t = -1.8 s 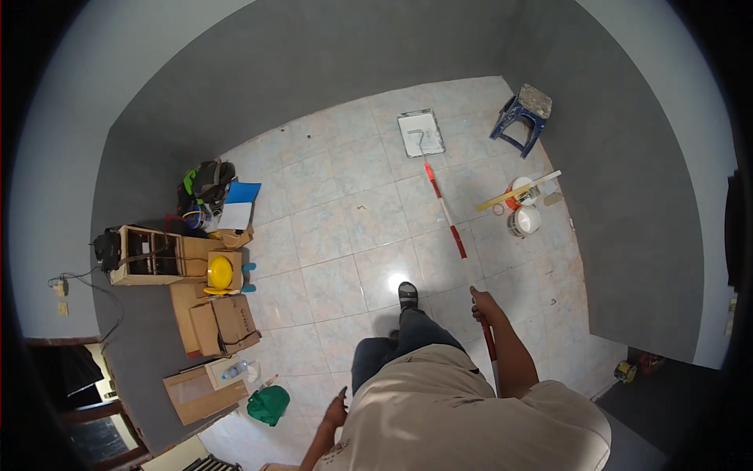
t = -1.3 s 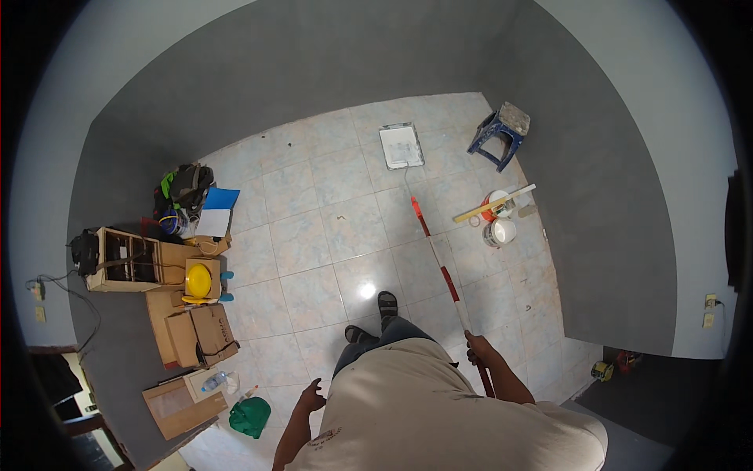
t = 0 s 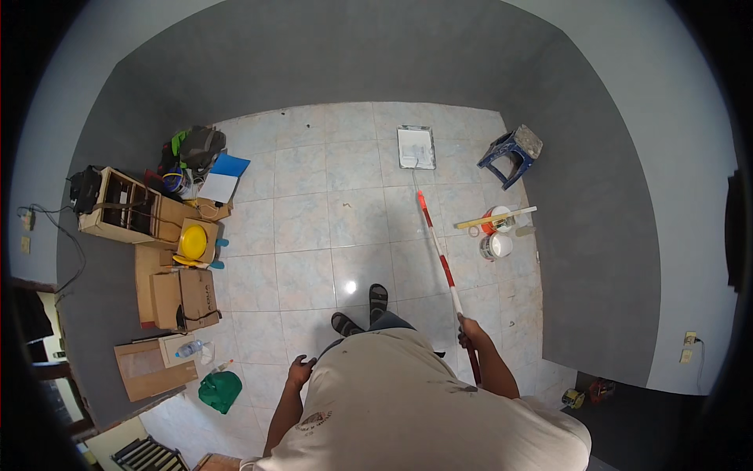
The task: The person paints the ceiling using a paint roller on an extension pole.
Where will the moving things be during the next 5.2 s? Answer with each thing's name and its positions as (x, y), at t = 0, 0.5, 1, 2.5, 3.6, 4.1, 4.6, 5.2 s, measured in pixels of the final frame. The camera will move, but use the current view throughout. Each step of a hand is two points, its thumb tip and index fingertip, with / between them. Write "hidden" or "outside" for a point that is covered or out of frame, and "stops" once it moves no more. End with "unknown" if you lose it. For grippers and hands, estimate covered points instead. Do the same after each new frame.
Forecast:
paint roller on red and white extension pole: (442, 256) (446, 244) (449, 237) (451, 238) (446, 263) (451, 263) (447, 241) (449, 244)
left hand: (315, 360)/(304, 355) (314, 353)/(304, 350) (316, 365)/(308, 360) (312, 354)/(302, 353) (312, 359)/(302, 357) (312, 344)/(302, 342) (316, 357)/(305, 355) (325, 345)/(313, 343)
right hand: (458, 313)/(463, 329) (462, 299)/(465, 314) (464, 290)/(468, 306) (466, 293)/(469, 307) (460, 332)/(464, 334) (464, 333)/(467, 346) (463, 306)/(463, 321) (463, 312)/(465, 325)

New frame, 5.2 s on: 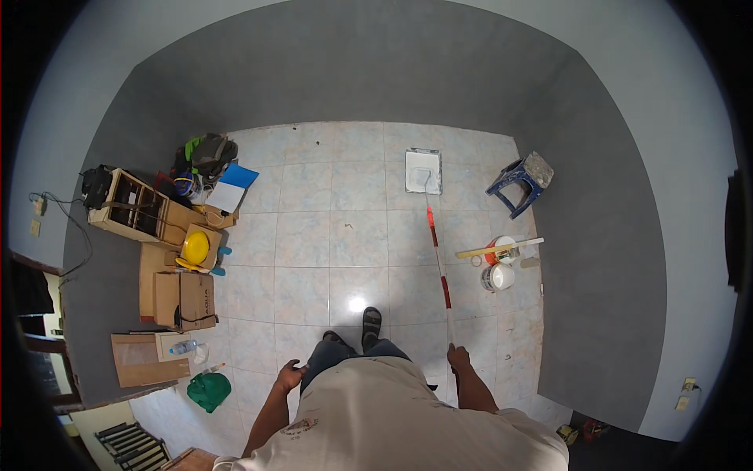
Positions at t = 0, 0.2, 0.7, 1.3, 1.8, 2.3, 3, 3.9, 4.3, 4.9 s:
paint roller on red and white extension pole: (442, 276) (447, 307) (448, 296) (451, 280) (454, 263) (448, 277) (449, 295) (448, 307) (443, 266) (445, 295)
right hand: (451, 346)/(452, 359) (453, 377)/(459, 386) (453, 368)/(458, 377) (457, 356)/(459, 368) (462, 333)/(465, 345) (456, 345)/(460, 355) (460, 369)/(465, 380) (457, 379)/(459, 390) (451, 328)/(452, 340) (452, 364)/(458, 373)

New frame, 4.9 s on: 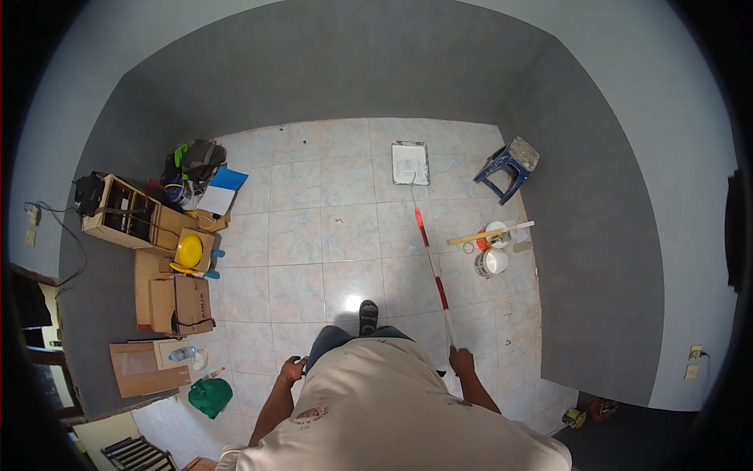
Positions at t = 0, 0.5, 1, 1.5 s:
paint roller on red and white extension pole: (438, 277) (435, 269) (422, 255) (427, 281)
left hand: (309, 357)/(301, 357) (295, 340)/(287, 338) (294, 362)/(286, 362) (287, 360)/(282, 360)
right hand: (450, 346)/(457, 355) (451, 338)/(458, 346) (436, 315)/(441, 331) (444, 347)/(450, 359)

